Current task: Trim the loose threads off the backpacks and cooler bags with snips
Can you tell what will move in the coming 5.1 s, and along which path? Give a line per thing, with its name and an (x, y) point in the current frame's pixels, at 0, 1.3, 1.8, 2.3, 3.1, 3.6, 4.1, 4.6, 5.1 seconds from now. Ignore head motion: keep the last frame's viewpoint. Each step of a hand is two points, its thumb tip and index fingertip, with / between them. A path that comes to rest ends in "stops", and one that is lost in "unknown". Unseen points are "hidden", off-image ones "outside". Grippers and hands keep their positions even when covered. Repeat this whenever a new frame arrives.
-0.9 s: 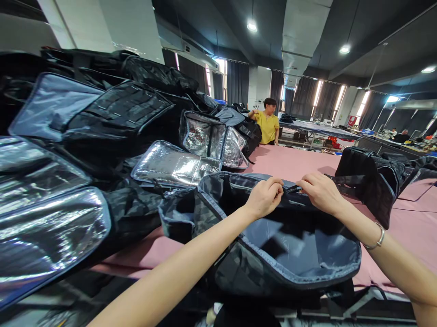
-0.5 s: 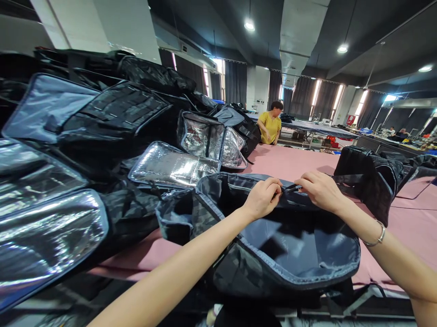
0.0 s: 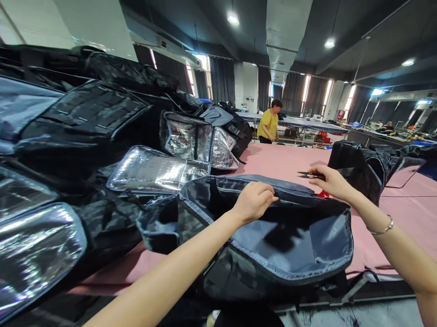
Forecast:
camouflage backpack with gray lining: (259, 238) (280, 236) (265, 225) (267, 232) (254, 244) (252, 247) (250, 252) stops
black thread snips with red ribbon: (311, 175) (322, 191) hidden hidden (281, 198) (277, 205) (277, 207) (281, 207) (279, 210)
left hand: (277, 199)/(274, 199) (318, 211)/(315, 212) (260, 201)/(260, 207) (219, 206)/(224, 202) (249, 195)/(255, 189) (253, 203)/(256, 202) (253, 208)/(258, 205) (253, 207)/(260, 206) (255, 210)/(260, 208)
right hand: (310, 184)/(308, 175) (315, 195)/(317, 198) unknown

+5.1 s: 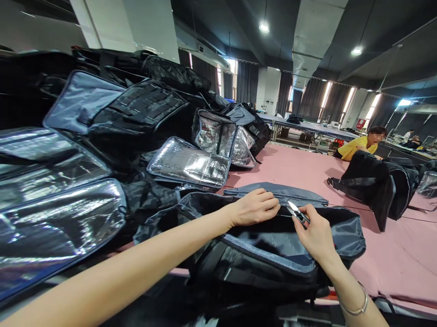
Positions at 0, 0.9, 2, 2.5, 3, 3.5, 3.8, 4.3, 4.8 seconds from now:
black thread snips with red ribbon: (298, 213) (301, 214) (286, 209) (288, 211) (288, 210) (295, 209) (290, 213) (293, 211) (295, 208)
left hand: (274, 210)/(279, 209) (271, 208)/(277, 209) (266, 192)/(265, 196) (266, 192)/(265, 197) (266, 194)/(264, 199) (267, 195)/(264, 201) (267, 195)/(264, 201) (270, 196)/(269, 199) (277, 196)/(276, 199)
right hand: (297, 218)/(298, 215) (299, 218)/(301, 214) (283, 213)/(286, 209) (285, 214)/(287, 209) (286, 214)/(288, 211) (292, 212)/(295, 209) (287, 216)/(289, 211) (289, 214)/(292, 209) (292, 210)/(294, 208)

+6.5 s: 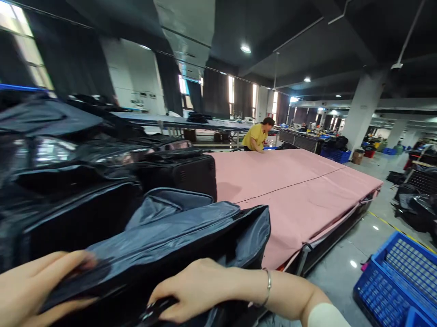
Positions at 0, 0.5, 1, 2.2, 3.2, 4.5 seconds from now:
camouflage backpack with gray lining: (164, 263) (193, 243) (239, 262) (242, 257) (232, 259) (228, 259)
black thread snips with red ribbon: (154, 312) hidden hidden (282, 303) (315, 279) (320, 288)
right hand: outside/(145, 313) outside (252, 317)/(252, 313) (268, 308)/(265, 319) (305, 279)/(303, 277) (308, 285)/(306, 287)

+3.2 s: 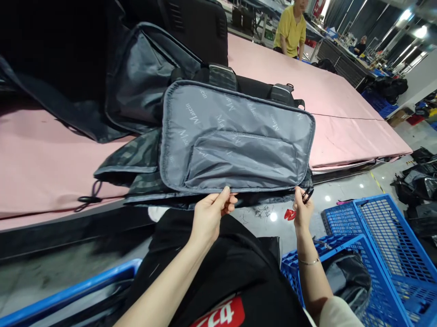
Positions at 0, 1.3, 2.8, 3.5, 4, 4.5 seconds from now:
camouflage backpack with gray lining: (229, 144) (225, 142) (223, 139) (220, 138) (227, 142) (246, 150)
black thread snips with red ribbon: (307, 194) (310, 202) (301, 199) (296, 205) (295, 209) (296, 212)
left hand: (232, 188)/(233, 197) (270, 188)/(281, 179) (268, 188)/(280, 180) (221, 210)/(228, 200) (190, 212)/(187, 214) (180, 210)/(178, 217)
right hand: (298, 190)/(296, 189) (300, 196)/(296, 196) (291, 197)/(290, 198) (285, 203)/(289, 209) (285, 204)/(290, 211) (282, 209)/(288, 212)

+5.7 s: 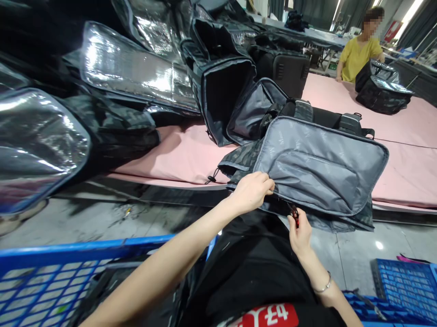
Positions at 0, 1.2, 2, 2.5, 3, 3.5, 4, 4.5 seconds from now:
black thread snips with red ribbon: (294, 212) (296, 203) (294, 209) (293, 212) (291, 209) (298, 210) (308, 206) (313, 191)
left hand: (271, 190)/(271, 190) (276, 192)/(273, 194) (282, 193)/(281, 197) (283, 195)/(281, 198) (283, 196)/(281, 197) (282, 196)/(280, 200) (281, 201)/(282, 200) (287, 185)/(286, 189)
right hand: (291, 219)/(293, 210) (292, 207)/(291, 200) (293, 217)/(291, 216) (293, 218)/(290, 218) (292, 215)/(289, 215) (297, 217)/(294, 212) (311, 206)/(303, 199) (307, 193)/(306, 196)

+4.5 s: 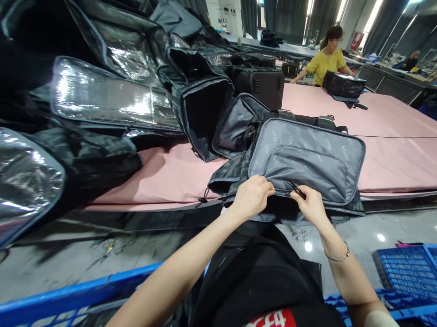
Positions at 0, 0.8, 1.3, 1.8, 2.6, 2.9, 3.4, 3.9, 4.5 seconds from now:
camouflage backpack with gray lining: (297, 168) (293, 170) (287, 170) (294, 199) (298, 180) (290, 183) stops
black thread snips with red ribbon: (298, 191) (345, 206) (356, 204) (362, 203) (370, 201) (376, 218) (286, 201) (288, 202) (297, 203)
left hand: (272, 189)/(273, 192) (258, 191)/(259, 188) (244, 202)/(245, 199) (250, 206)/(249, 208) (252, 188)/(252, 195) (259, 196)/(264, 207) (263, 198)/(266, 198) (262, 199)/(267, 199) (280, 191)/(277, 189)
right hand: (292, 193)/(293, 197) (341, 200)/(336, 201) (354, 201)/(345, 202) unknown

